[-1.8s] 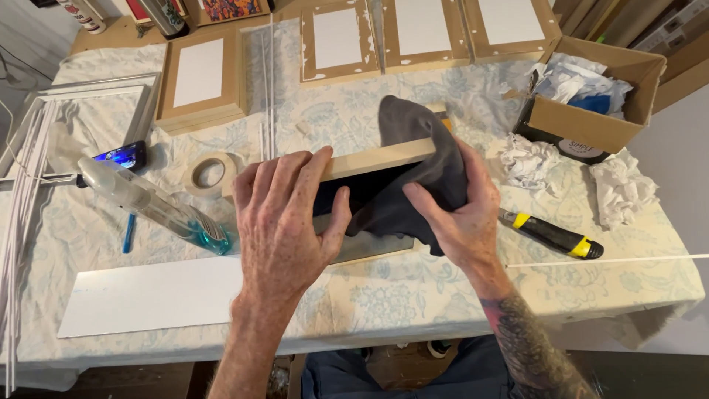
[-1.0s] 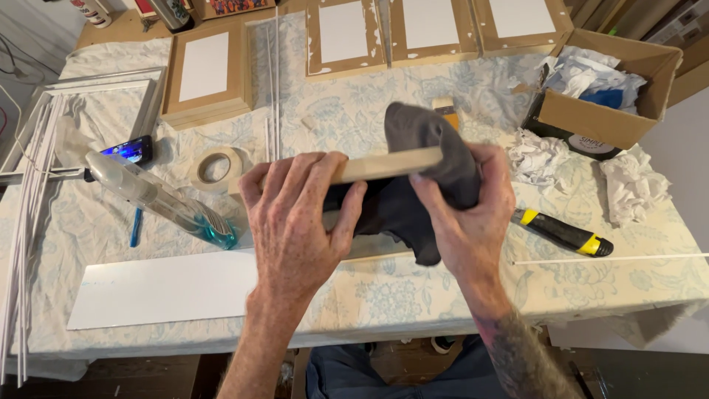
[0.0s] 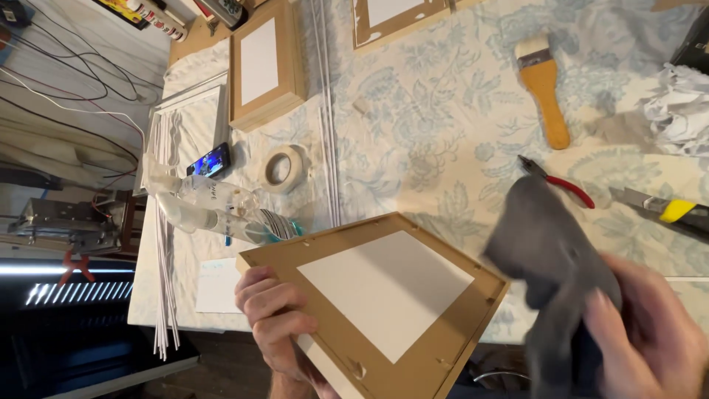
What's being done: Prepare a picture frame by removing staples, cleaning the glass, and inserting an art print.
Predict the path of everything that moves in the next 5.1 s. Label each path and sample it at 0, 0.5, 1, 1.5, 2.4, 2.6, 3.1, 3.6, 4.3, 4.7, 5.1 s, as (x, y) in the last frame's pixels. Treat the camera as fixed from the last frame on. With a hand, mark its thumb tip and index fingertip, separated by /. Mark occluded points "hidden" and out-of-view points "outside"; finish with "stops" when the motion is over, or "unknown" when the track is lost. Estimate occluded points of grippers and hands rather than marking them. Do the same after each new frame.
light wooden picture frame with glass: (374, 305) (383, 287) (380, 265) (373, 263) (392, 276) (386, 289) (386, 282) (381, 299) (374, 302) (368, 294) (386, 287)
dark gray cleaning cloth: (554, 277) (499, 240) (521, 213) (521, 213) (521, 213) (507, 239) outside outside stops
brown and white backing board: (382, 297) (398, 279) (401, 253) (394, 251) (407, 255) (407, 260) (409, 258) (410, 258) (519, 182) (559, 187) (566, 209)
black art print with white back: hidden hidden hidden hidden hidden hidden hidden hidden (386, 297) (384, 289) (403, 287)
left hand: (318, 390)/(308, 323) (348, 349)/(333, 270) (371, 322)/(359, 243) (375, 317)/(365, 270) (374, 335)/(368, 268) (370, 326)/(367, 263) (363, 314)/(369, 264) (366, 335)/(375, 265) (342, 348)/(356, 282) (334, 344)/(357, 271) (383, 396)/(368, 250)
right hand: (589, 299)/(589, 267) (503, 251)/(511, 204) (436, 319)/(403, 285) (410, 305)/(405, 289) (488, 225)/(492, 174) (495, 255)/(507, 211) outside (489, 273)/(481, 233) (602, 139)/(591, 125) (699, 134)/(673, 128) outside/(684, 175)

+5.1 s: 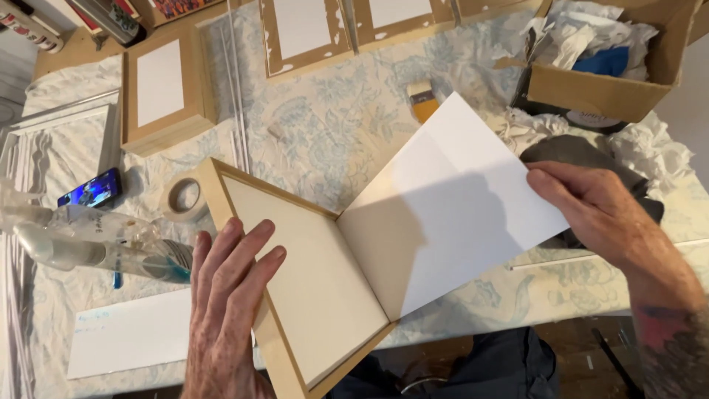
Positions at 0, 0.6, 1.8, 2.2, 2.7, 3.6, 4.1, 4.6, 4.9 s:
light wooden picture frame with glass: (297, 279) (299, 269) (391, 218) (413, 217) (376, 240) (319, 274) (314, 274) stops
brown and white backing board: (449, 208) (508, 182) (345, 120) stops
black art print with white back: (312, 277) (314, 272) hidden (418, 269) (390, 273) (329, 283) (324, 283) (319, 274) (317, 275)
left hand: (297, 381)/(278, 248) (271, 349)/(290, 251) (475, 331)/(399, 186) (498, 321)/(427, 188) (428, 364)/(387, 217) outside/(270, 252) outside/(267, 253) outside/(265, 253) outside/(263, 255)
right hand: (534, 176)/(520, 176) (619, 174)/(613, 163) (407, 199)/(369, 161) (439, 191)/(413, 156) (394, 218)/(375, 157) (290, 189)/(264, 154) (288, 185)/(267, 152) (282, 164)/(274, 155) (278, 162)/(265, 153)

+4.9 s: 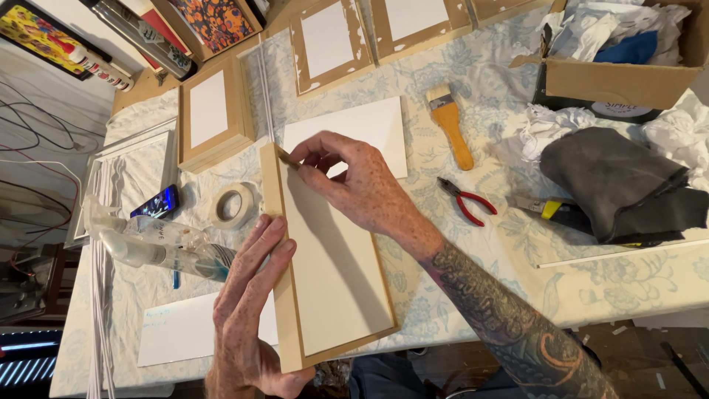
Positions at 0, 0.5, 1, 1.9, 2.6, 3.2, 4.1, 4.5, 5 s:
light wooden picture frame with glass: (325, 262) (329, 262) (330, 262) (330, 264) (336, 261) (337, 261) (336, 264) (311, 268) (210, 318)
black art print with white back: (335, 266) (339, 266) (340, 265) (339, 266) (345, 266) (346, 267) (344, 267) (326, 266) (247, 299)
left hand: (305, 375)/(287, 248) (310, 374)/(292, 245) (314, 374)/(292, 245) (312, 376)/(294, 246) (317, 374)/(297, 244) (320, 375)/(298, 245) (318, 377)/(298, 246) (297, 386)/(283, 250) outside/(187, 313)
right hand: (301, 170)/(290, 163) (304, 172)/(285, 162) (306, 172)/(294, 163) (299, 169)/(296, 159) (305, 172)/(286, 159) (304, 172)/(288, 161) (302, 168)/(300, 163) (293, 167)/(293, 162) (236, 201)/(236, 195)

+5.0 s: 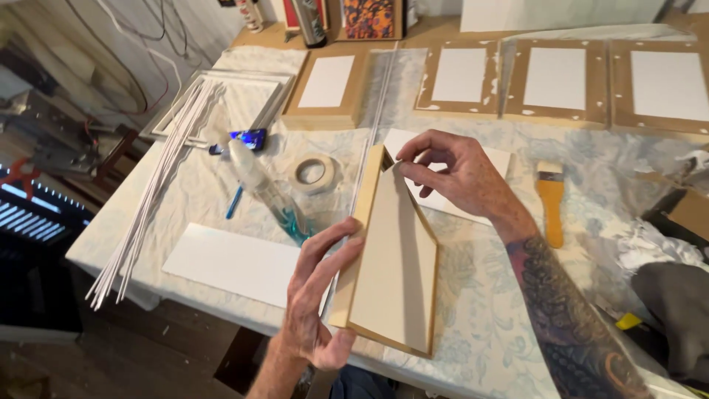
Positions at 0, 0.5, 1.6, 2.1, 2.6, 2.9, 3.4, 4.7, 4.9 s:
light wooden picture frame with glass: (385, 257) (329, 262) (405, 257) (406, 256) (413, 273) (435, 289) (438, 289) (444, 309) (447, 328)
black art print with white back: (393, 257) (337, 261) (407, 257) (408, 255) (414, 272) (438, 289) (441, 288) (445, 304) (448, 323)
left hand: (350, 330)/(356, 242) (271, 301)/(271, 251) (333, 210)/(344, 189) (334, 210)/(346, 191) (339, 216)/(346, 209) (361, 226)/(360, 219) (385, 239)/(382, 222) (356, 266)/(358, 264) (349, 294)/(351, 291)
right hand: (399, 170)/(401, 165) (331, 180)/(332, 180) (443, 200)/(447, 199) (458, 245)/(461, 236) (459, 255)/(459, 237) (472, 267)/(473, 245) (483, 271)/(486, 253) (488, 279)/(493, 279) (484, 286)/(486, 290)

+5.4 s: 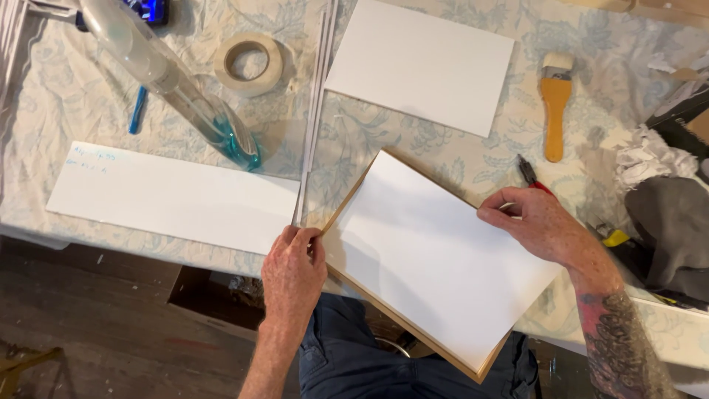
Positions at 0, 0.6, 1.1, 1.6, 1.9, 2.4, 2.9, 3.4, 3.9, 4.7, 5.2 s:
light wooden picture frame with glass: (432, 260) (422, 251) (435, 257) (438, 267) (446, 275) (505, 367) (505, 367) (505, 367) (430, 250) (426, 182) (440, 142)
black art print with white back: (438, 257) (426, 246) (431, 251) (469, 267) (532, 305) (384, 258) (419, 198) (420, 54) (425, 50) stops
left hand: (318, 239)/(320, 234) (486, 322)/(474, 325) (521, 319)/(504, 328) (562, 327)/(542, 326) (550, 335)/(499, 338) (235, 199)/(236, 194) (308, 148)/(318, 130) (356, 9)/(343, 6) (350, 189)/(349, 181) (301, 168)/(304, 143) (311, 137)/(305, 115)
right hand: (484, 212)/(481, 220) (541, 264)/(536, 248) (541, 267)/(553, 246) (571, 286)/(553, 276) (592, 274)/(541, 252) (571, 260)/(503, 249) (563, 195)/(521, 190) (544, 27)/(527, 39) (582, 260)/(570, 252) (540, 219)/(566, 181) (552, 174)/(589, 149)

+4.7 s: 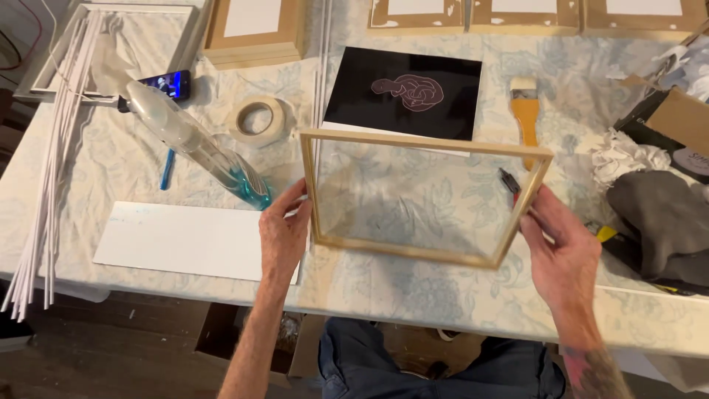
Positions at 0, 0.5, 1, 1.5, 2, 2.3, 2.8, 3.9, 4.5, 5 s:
light wooden picture frame with glass: (415, 202) (420, 165) (416, 220) (416, 243) (413, 245) (415, 251) (415, 244) (417, 240) (419, 254) (413, 240)
dark gray cleaning cloth: (661, 225) (661, 225) (661, 225) (661, 225) (661, 225) (661, 225) (661, 208) (406, 216) (407, 227) (408, 247)
left hand: (306, 202)/(307, 181) (312, 175)/(305, 157) (292, 250)/(310, 213) (317, 261)/(317, 241) (324, 259)/(319, 241) (328, 260)/(319, 246) (328, 246)/(324, 237) (331, 239)/(329, 234) (331, 236)/(328, 231) (328, 233)/(329, 226)
right hand: (521, 222)/(537, 185) (524, 181)/(551, 155) (560, 284)/(533, 239) (525, 284)/(515, 260) (509, 284)/(517, 256) (508, 266)/(511, 247) (650, 202)/(669, 179) (351, 216)/(347, 208) (348, 213)/(347, 207) (356, 278)/(350, 275)

